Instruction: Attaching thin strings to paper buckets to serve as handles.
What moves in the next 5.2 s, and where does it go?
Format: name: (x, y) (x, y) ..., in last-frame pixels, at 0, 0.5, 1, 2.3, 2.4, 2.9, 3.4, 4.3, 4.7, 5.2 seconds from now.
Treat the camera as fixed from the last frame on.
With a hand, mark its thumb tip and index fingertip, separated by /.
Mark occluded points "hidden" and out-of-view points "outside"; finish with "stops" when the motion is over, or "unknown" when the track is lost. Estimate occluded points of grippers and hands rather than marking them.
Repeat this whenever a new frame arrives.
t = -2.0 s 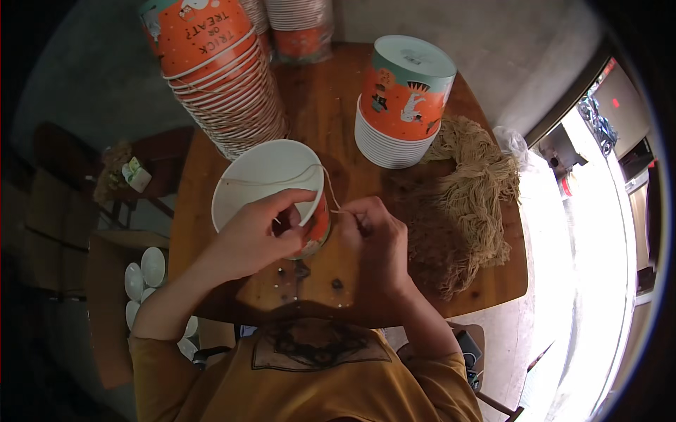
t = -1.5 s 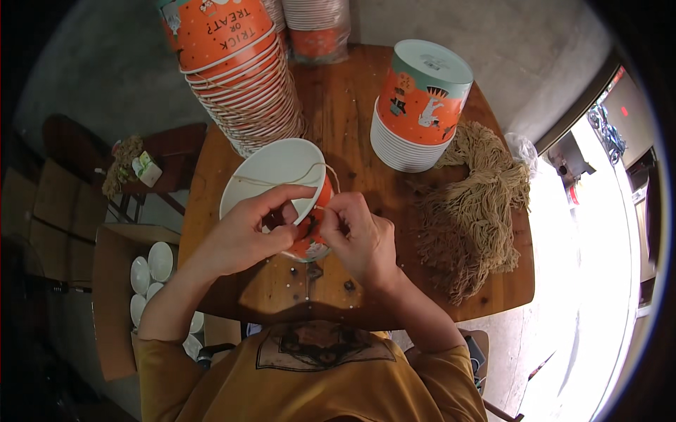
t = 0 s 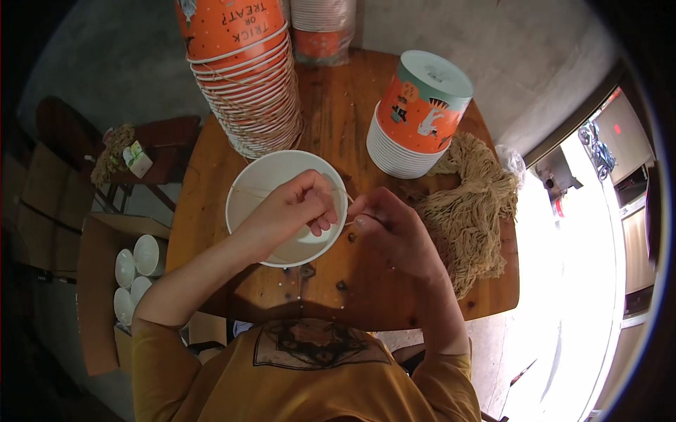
orange Halloween paper bucket: (286, 208) (301, 202) stops
thin tan string: (332, 189) (346, 209) (347, 215) (337, 226) (341, 222) (346, 211) (350, 219) stops
left hand: (330, 201)/(327, 207) (338, 217)/(345, 207) (347, 219)/(341, 222) (348, 212)/(353, 207) (344, 213)/(349, 204) (344, 222)/(348, 204) (342, 218)/(352, 196) (338, 228)/(348, 207) (344, 221)/(350, 211) (332, 218)/(342, 205)
right hand: (357, 219)/(357, 208) (370, 217)/(362, 209) (365, 224)/(360, 218) (346, 234)/(347, 226) (349, 235)/(350, 224) (352, 228)/(356, 213) (349, 228)/(361, 222) stops

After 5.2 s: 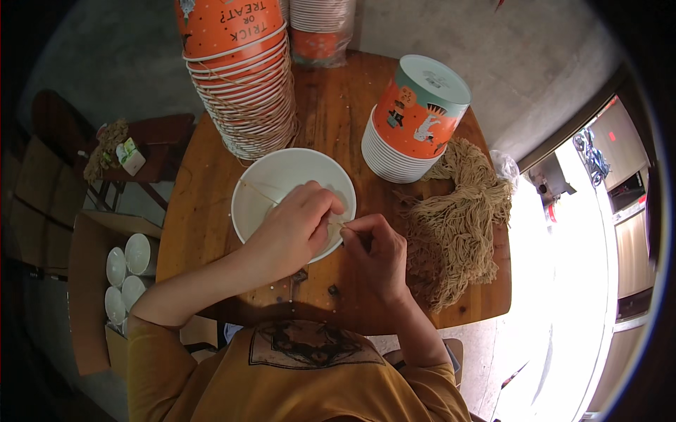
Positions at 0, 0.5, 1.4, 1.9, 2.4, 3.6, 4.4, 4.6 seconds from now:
left hand: (325, 222)/(335, 210) (334, 228)/(332, 222) (333, 224)/(331, 206) (332, 227)/(334, 199) (329, 221)/(338, 205) (341, 221)/(335, 226) (334, 226)/(332, 226) (333, 227)/(333, 232)

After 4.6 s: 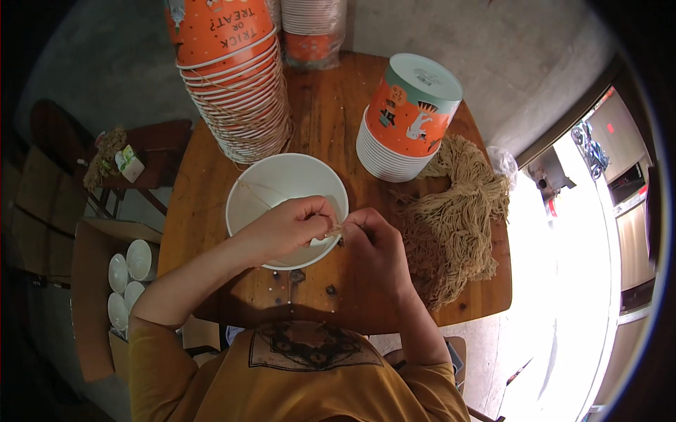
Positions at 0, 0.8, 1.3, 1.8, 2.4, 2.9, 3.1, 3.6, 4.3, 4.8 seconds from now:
thin tan string: (337, 230) (345, 226) (351, 221) (341, 199) (345, 226) (343, 223) (347, 223) (343, 220) (341, 231) (340, 227)
left hand: (329, 227)/(329, 232) (333, 213)/(335, 218) (350, 226)/(349, 232) (346, 223)/(345, 230) (343, 224)/(345, 217) (338, 228)/(345, 211) (338, 227)/(349, 210) (341, 233)/(349, 209) (336, 240)/(332, 227) (337, 236)/(334, 224)
right hand: (344, 227)/(345, 228) (356, 228)/(359, 224) (344, 199)/(346, 199) (357, 229)/(364, 218) (349, 240)/(356, 235) (349, 234)/(354, 221) (350, 231)/(354, 219) (348, 229)/(352, 222) (348, 236)/(353, 228) (349, 235)/(356, 228)

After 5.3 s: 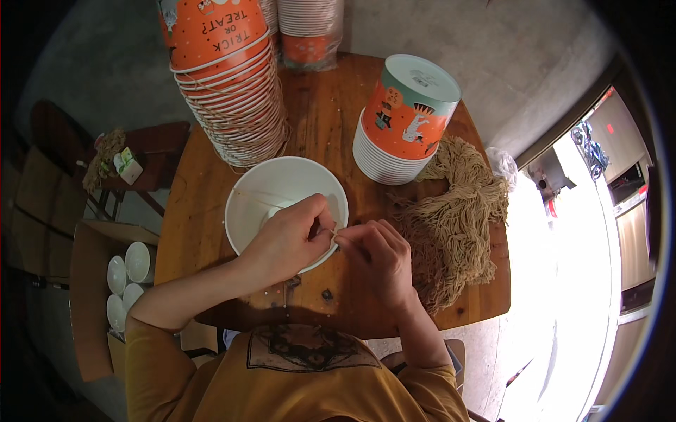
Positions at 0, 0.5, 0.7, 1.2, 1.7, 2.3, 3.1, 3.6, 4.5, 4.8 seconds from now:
thin tan string: (334, 232) (338, 229) (342, 230) (346, 232) (345, 229) (350, 233) (344, 232) stops
left hand: (328, 236)/(321, 226) (334, 237)/(332, 220) (334, 239)/(336, 215) (340, 234)/(339, 210) (342, 234)/(338, 213) (342, 237)/(338, 220) (329, 248)/(334, 235) (324, 248)/(328, 242) (335, 254)/(331, 248) (335, 251)/(331, 245)
right hand: (343, 240)/(351, 241) (344, 238)/(351, 235) (346, 234)/(350, 231) (355, 232)/(358, 225) (357, 244)/(356, 232) (361, 232)/(357, 232) (354, 240)/(361, 235) (356, 247)/(360, 239) (356, 251)/(356, 238) (354, 255)/(359, 240)

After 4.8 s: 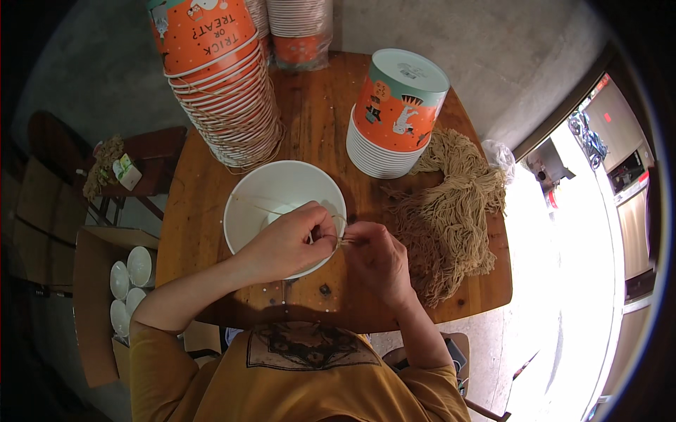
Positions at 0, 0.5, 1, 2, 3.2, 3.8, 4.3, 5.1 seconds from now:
orange Halloween paper bucket: (285, 219) (285, 219) (285, 219) (285, 219) (285, 219) (285, 219) (296, 217) (301, 211)
thin tan string: (339, 224) (340, 232) (339, 235) (339, 237) (333, 238) (333, 242) (301, 215) (313, 183)
left hand: (330, 244)/(326, 239) (330, 243)/(325, 237) (329, 245)/(328, 231) (333, 241)/(330, 235) (319, 241)/(314, 237) (318, 246)/(313, 241) (284, 279)/(285, 267) (280, 245)/(273, 242)
right hand: (349, 248)/(353, 232) (347, 248)/(356, 235) (349, 247)/(354, 241) (340, 247)/(347, 234) (347, 247)/(354, 241) (344, 261)/(344, 253) (326, 235)/(316, 227) (306, 215)/(313, 213)

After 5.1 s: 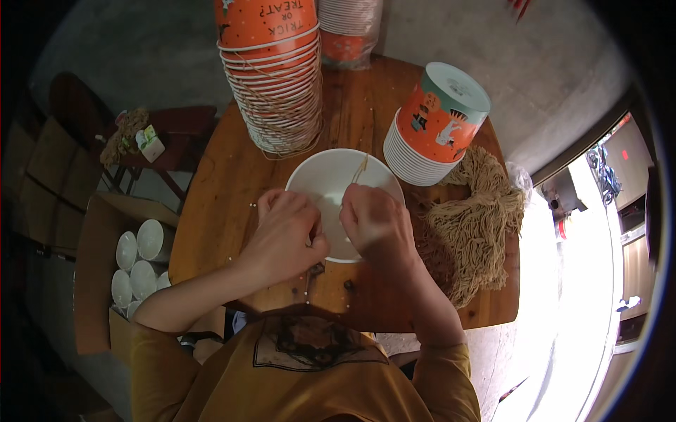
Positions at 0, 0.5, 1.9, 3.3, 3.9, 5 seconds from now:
orange Halloween paper bucket: (344, 205) (343, 204) outside outside stops
orange Halloween paper bucket: (443, 114) (443, 114) (443, 114) (473, 53) (343, 144) (330, 179)
left hand: (315, 236)/(309, 231) (317, 263)/(321, 235) (127, 181)/(129, 164) (410, 153)/(408, 121) (326, 172)/(332, 153) (325, 271)/(332, 258)
right hand: (345, 210)/(352, 208) (347, 205)/(356, 204) outside (476, 60)/(487, 58) (454, 192)/(453, 183) (341, 272)/(348, 268)

